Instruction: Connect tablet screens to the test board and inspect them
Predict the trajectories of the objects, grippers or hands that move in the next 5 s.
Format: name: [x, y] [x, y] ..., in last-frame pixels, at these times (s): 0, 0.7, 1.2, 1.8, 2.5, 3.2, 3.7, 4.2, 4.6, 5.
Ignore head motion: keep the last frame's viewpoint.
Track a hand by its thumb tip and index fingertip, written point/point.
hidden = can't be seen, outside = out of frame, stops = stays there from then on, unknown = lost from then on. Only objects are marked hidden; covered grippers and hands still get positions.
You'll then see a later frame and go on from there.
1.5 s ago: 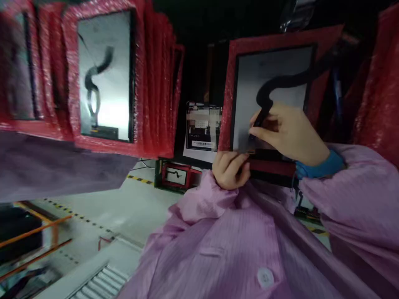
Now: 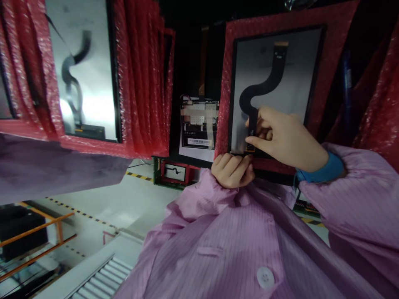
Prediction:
left hand: [250, 164]/[252, 158] [247, 160]/[251, 152] [246, 160]/[252, 154] [246, 160]/[252, 154] [247, 161]/[251, 155] [245, 162]/[252, 150] [245, 162]/[250, 151] [248, 162]/[254, 149] [234, 112]/[237, 108] [207, 66]/[202, 43]
right hand: [248, 139]/[251, 130] [253, 142]/[252, 128] [252, 144]/[259, 131] [263, 144]/[256, 129] [263, 156]/[249, 142] [262, 158]/[248, 143] [265, 197]/[246, 163] [279, 63]/[287, 29] [266, 78]/[274, 42] [258, 83]/[256, 54]

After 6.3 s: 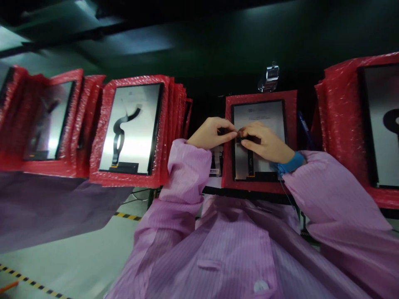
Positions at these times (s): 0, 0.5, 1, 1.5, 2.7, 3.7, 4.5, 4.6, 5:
black S-shaped flex cable: [249, 143] [247, 145] [248, 148] [249, 148] [249, 150] [250, 153] [245, 137] stops
orange test ribbon cable: [230, 129] [233, 135] [233, 138] hidden hidden hidden [212, 127] stops
left hand: [236, 134]/[236, 136] [233, 137]/[231, 140] [233, 141]/[230, 143] [233, 141]/[229, 144] [235, 142]/[230, 145] [237, 141]/[233, 140] [212, 166]/[214, 159] [212, 166]/[216, 159] [216, 169]/[222, 160]
right hand: [242, 141]/[245, 143] [243, 142]/[247, 146] [241, 141]/[246, 145] [240, 142]/[244, 147] [238, 143]/[242, 147] [237, 145]/[240, 144] [250, 130]/[246, 126] stops

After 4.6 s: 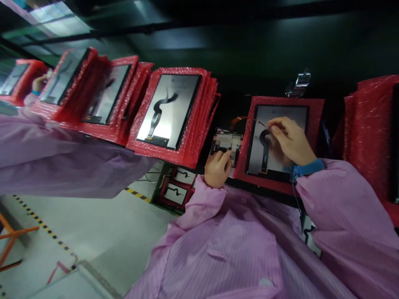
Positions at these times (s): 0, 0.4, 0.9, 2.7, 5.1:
tablet screen with silver back: [277, 142] [277, 142] [277, 142] [271, 133] [258, 115]
black S-shaped flex cable: [263, 136] [263, 137] [264, 137] [247, 140] hidden
left hand: [228, 157]/[232, 152] [231, 160]/[238, 154] [233, 161]/[240, 154] [246, 168]/[251, 161] unknown
right hand: [273, 128]/[267, 125] [274, 128]/[267, 126] [273, 129]/[268, 126] [262, 174]/[277, 140] [246, 138]/[260, 105]

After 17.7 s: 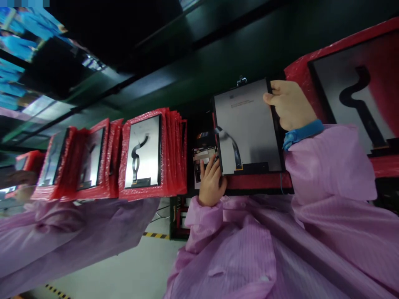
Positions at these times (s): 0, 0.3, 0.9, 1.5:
black S-shaped flex cable: hidden [231, 134] [232, 136] [237, 145]
orange test ribbon cable: [203, 135] [203, 135] [203, 135] [214, 137]
left hand: [221, 176]/[225, 162] [225, 172]/[229, 159] [204, 147]/[208, 138] [213, 137]/[214, 141]

